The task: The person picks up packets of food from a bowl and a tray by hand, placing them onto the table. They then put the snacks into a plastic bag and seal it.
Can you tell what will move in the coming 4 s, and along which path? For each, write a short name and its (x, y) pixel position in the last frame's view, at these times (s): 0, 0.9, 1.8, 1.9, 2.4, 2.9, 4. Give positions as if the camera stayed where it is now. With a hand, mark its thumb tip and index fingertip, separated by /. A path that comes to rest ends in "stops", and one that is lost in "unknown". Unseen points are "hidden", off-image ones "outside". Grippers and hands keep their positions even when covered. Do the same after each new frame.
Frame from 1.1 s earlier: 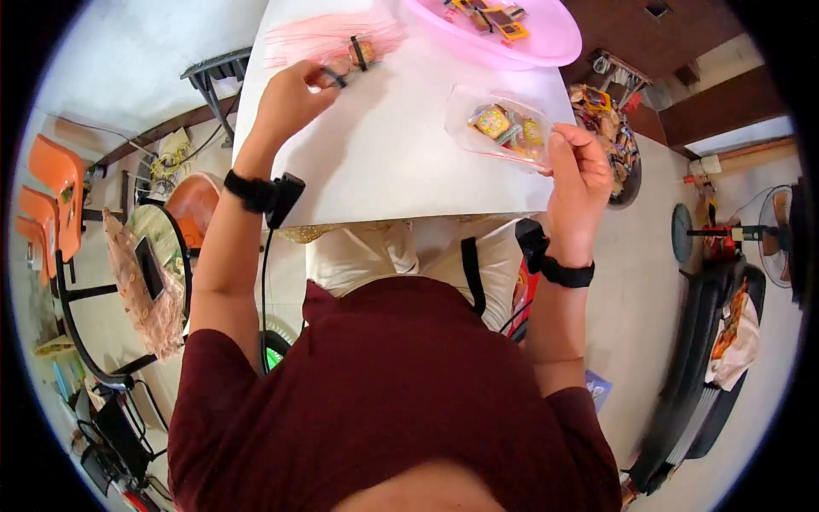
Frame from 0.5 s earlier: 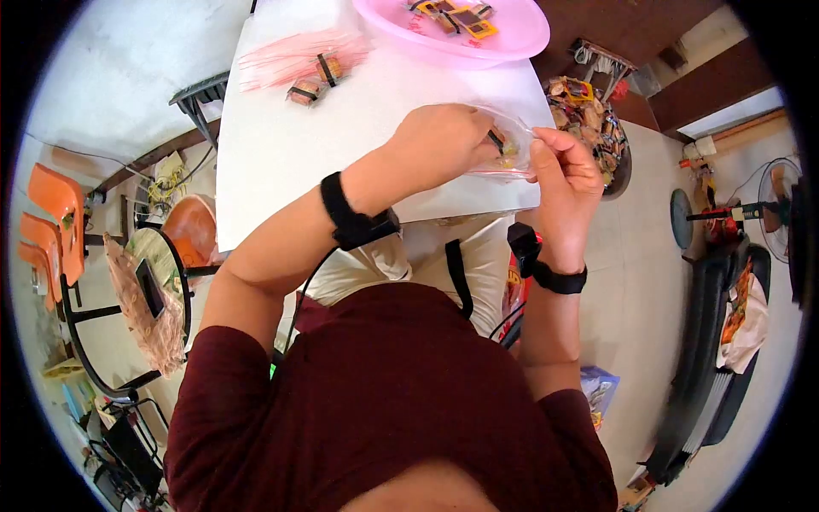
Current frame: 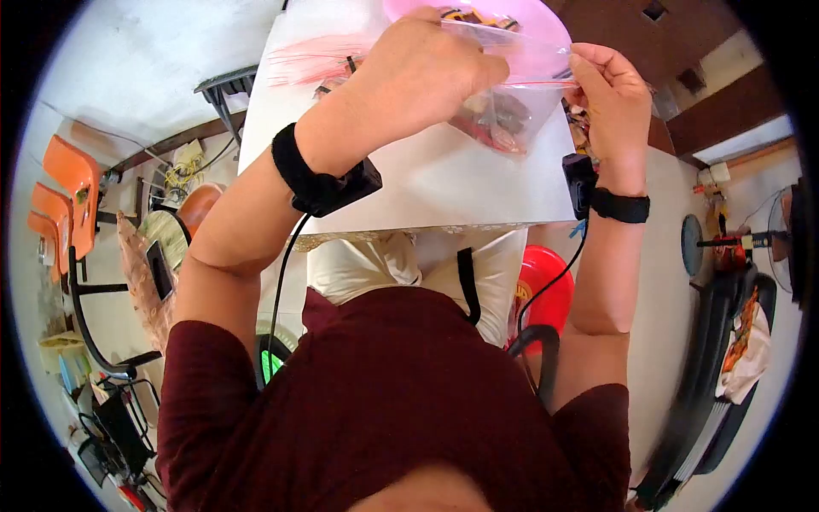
clear zip bag with red seal: (507, 97) (465, 122) (471, 122) (471, 123) (469, 134) (467, 131) (493, 169)
orange snack bundle with black band: (328, 88) (328, 68) (454, 129) (453, 130) (456, 139) (458, 139) hidden
orange snack bundle with black band: (353, 64) (353, 64) (353, 64) (361, 78) (342, 99) (468, 56) hidden
left hand: (469, 81)/(478, 77) (330, 79)/(330, 65) (359, 50)/(363, 37) (360, 69)/(366, 52) (337, 97)/(340, 85) (456, 69)/(452, 63) (500, 139)/(482, 121)
right hand: (573, 55)/(569, 50) (532, 83)/(528, 58) (539, 71)/(536, 58) (538, 71)/(536, 58) (536, 76)/(534, 63) (531, 74)/(527, 58) (529, 89)/(526, 71)

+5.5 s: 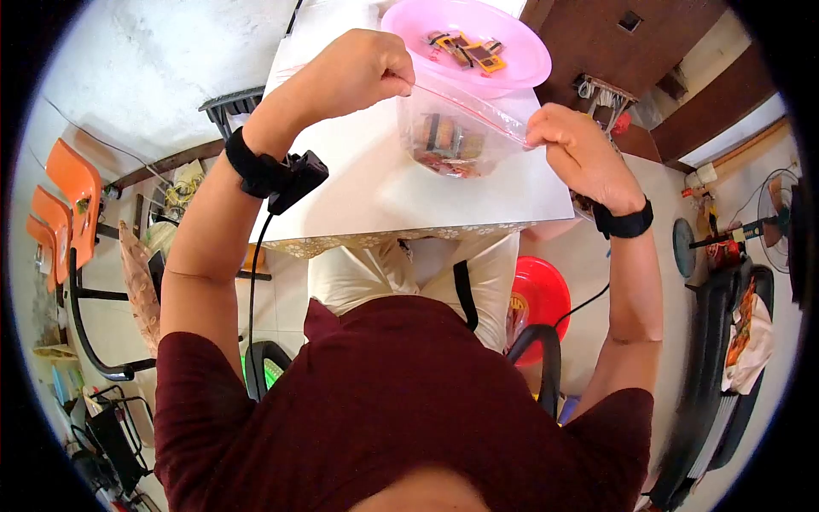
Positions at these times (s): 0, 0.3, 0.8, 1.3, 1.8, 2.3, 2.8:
clear zip bag with red seal: (458, 128) (462, 128) (453, 139) (438, 148) (429, 146) (430, 159) (428, 152)
orange snack bundle with black band: (439, 132) (445, 135) (438, 146) (415, 156) (404, 148) (403, 159) (405, 157)
left hand: (404, 85)/(400, 80) (404, 79)/(400, 74) (387, 87)/(386, 81) (370, 92)/(370, 93) (380, 57)/(379, 35) (442, 113)/(438, 105) (359, 103)/(356, 101)
right hand: (551, 146)/(538, 143) (539, 135)/(548, 129) (535, 125)/(549, 129) (515, 127)/(518, 127) (500, 102)/(491, 111) (501, 119)/(495, 121) (506, 120)/(500, 122)

